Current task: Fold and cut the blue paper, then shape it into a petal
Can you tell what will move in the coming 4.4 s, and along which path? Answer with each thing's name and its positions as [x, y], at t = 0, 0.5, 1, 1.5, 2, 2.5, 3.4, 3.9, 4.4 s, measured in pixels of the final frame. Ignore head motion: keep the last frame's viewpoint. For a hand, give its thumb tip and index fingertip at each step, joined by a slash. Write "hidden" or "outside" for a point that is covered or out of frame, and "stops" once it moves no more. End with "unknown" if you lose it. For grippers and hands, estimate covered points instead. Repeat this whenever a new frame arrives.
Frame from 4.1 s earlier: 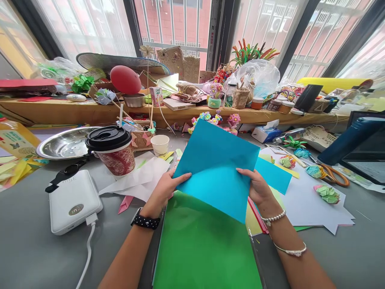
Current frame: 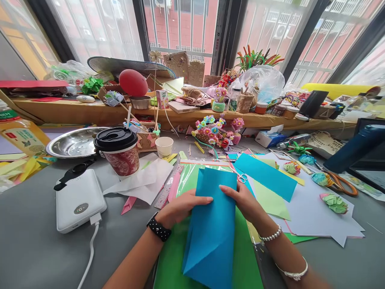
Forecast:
blue square paper sheet: [212, 226] [218, 230] [221, 233] [223, 233] [223, 233] [223, 233] [224, 231] [227, 222] [228, 222]
left hand: [214, 199]/[220, 194] [210, 184]/[210, 181] [210, 185]/[211, 184] [211, 185]/[210, 190] [210, 184]/[210, 190] [209, 183]/[207, 191] [211, 184]/[210, 189] [215, 193]/[213, 196] [215, 195]/[212, 199]
right hand: [221, 186]/[216, 179] [220, 191]/[216, 180] [222, 184]/[218, 182] [221, 184]/[219, 182] [222, 184]/[220, 181] [221, 184]/[219, 181] [224, 182]/[223, 180] [230, 177]/[229, 175] [232, 176]/[229, 174]

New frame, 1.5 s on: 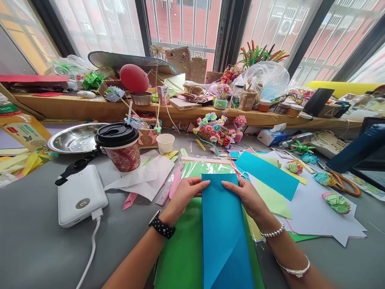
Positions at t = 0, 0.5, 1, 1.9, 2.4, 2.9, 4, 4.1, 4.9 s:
blue square paper sheet: [224, 230] [224, 231] [224, 231] [226, 228] [229, 220] [229, 220] [219, 189] [220, 191] [217, 187]
left hand: [212, 182]/[211, 188] [212, 182]/[211, 188] [211, 180]/[208, 189] [213, 182]/[211, 187] [217, 190]/[214, 194] [216, 192]/[214, 196] [205, 176]/[203, 179] [206, 176]/[204, 179] [201, 173]/[199, 175]
right hand: [223, 182]/[221, 180] [224, 181]/[221, 179] [223, 181]/[221, 179] [226, 180]/[224, 177] [232, 175]/[231, 173] [234, 174]/[231, 172] [226, 183]/[222, 180] [226, 183]/[223, 180] [226, 182]/[229, 185]

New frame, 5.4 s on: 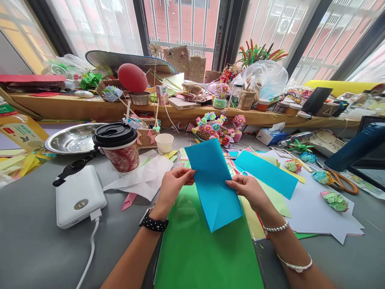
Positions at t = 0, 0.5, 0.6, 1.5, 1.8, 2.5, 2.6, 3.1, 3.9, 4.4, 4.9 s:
blue square paper sheet: [214, 184] [210, 177] [210, 177] [204, 171] [221, 208] [226, 215] [227, 215] [226, 222] [224, 226] stops
left hand: [198, 171]/[195, 174] [193, 168]/[192, 169] [193, 167]/[191, 169] [189, 165]/[187, 166] [210, 186]/[205, 190] [214, 193]/[208, 196] [214, 193]/[208, 197] [213, 186]/[208, 189] [207, 179]/[207, 184] stops
right hand: [225, 182]/[231, 186] [225, 182]/[232, 188] [225, 183]/[231, 187] [225, 181]/[229, 188] [232, 173]/[228, 177] [228, 180]/[225, 173] [228, 180]/[226, 172] [226, 183]/[225, 174] [221, 187]/[219, 179] stops

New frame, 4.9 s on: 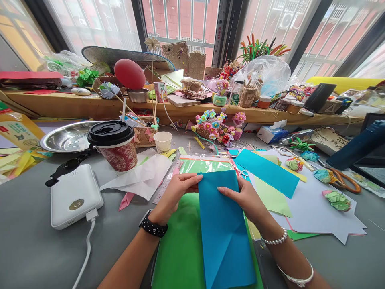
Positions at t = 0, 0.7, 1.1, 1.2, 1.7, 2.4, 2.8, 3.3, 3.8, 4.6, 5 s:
blue square paper sheet: [223, 227] [226, 228] [228, 238] [229, 238] [231, 241] [230, 244] [231, 240] [220, 234] [205, 216] [191, 190] [209, 208]
left hand: [204, 177]/[206, 182] [205, 181]/[204, 183] [207, 189]/[207, 191] [207, 190]/[206, 192] [208, 194]/[206, 197] [211, 198]/[208, 201] [209, 192]/[207, 194] [202, 182]/[201, 185] [188, 171]/[186, 172] [169, 161]/[167, 161] [188, 168]/[186, 166]
right hand: [220, 188]/[218, 178] [224, 181]/[226, 183] [215, 191]/[217, 194] [216, 190]/[217, 193] [216, 190]/[219, 194] [217, 189]/[220, 192] [217, 191]/[220, 197] [214, 197]/[219, 202] [217, 199]/[222, 203] [234, 183]/[237, 188] [215, 200]/[223, 204]

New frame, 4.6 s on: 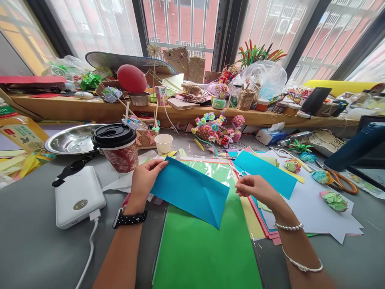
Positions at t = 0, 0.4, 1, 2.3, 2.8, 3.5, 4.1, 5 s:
blue square paper sheet: [191, 190] [209, 208] [223, 172] [219, 163] [214, 176] [206, 181] stops
left hand: [169, 162]/[167, 162] [189, 169]/[186, 167] [214, 196]/[202, 200] [211, 189]/[198, 195] [205, 188]/[199, 192] [199, 195]/[190, 195] [194, 190]/[189, 186] unknown
right hand: [232, 184]/[236, 189] [215, 200]/[222, 204] [229, 174]/[226, 169] [224, 179]/[222, 178] [225, 179]/[226, 176] [212, 209]/[206, 187] [213, 213]/[211, 182] [213, 209]/[212, 182]

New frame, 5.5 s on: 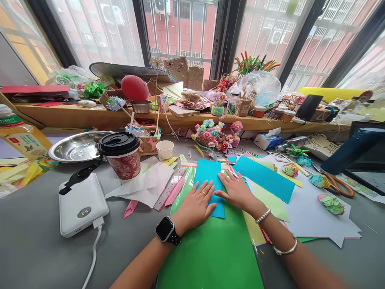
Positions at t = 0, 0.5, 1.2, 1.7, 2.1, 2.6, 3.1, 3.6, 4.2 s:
blue square paper sheet: [209, 185] [209, 186] [208, 185] [208, 186] [208, 186] [209, 186] [209, 187] [210, 185] [211, 203]
right hand: [215, 189]/[218, 175] [209, 176]/[217, 165] [217, 215]/[216, 189] [219, 261]/[218, 212] [221, 281]/[219, 221] [227, 284]/[220, 226] [232, 250]/[225, 227] [219, 171]/[221, 167] [217, 185]/[213, 181]

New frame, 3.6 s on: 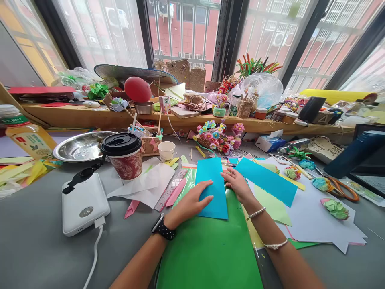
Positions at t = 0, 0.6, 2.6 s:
blue square paper sheet: [211, 186] [211, 205] [215, 200]
left hand: [213, 198]/[214, 183] [198, 177]/[198, 174] [203, 182]/[203, 183]
right hand: [220, 173]/[222, 169] [217, 187]/[214, 182] unknown

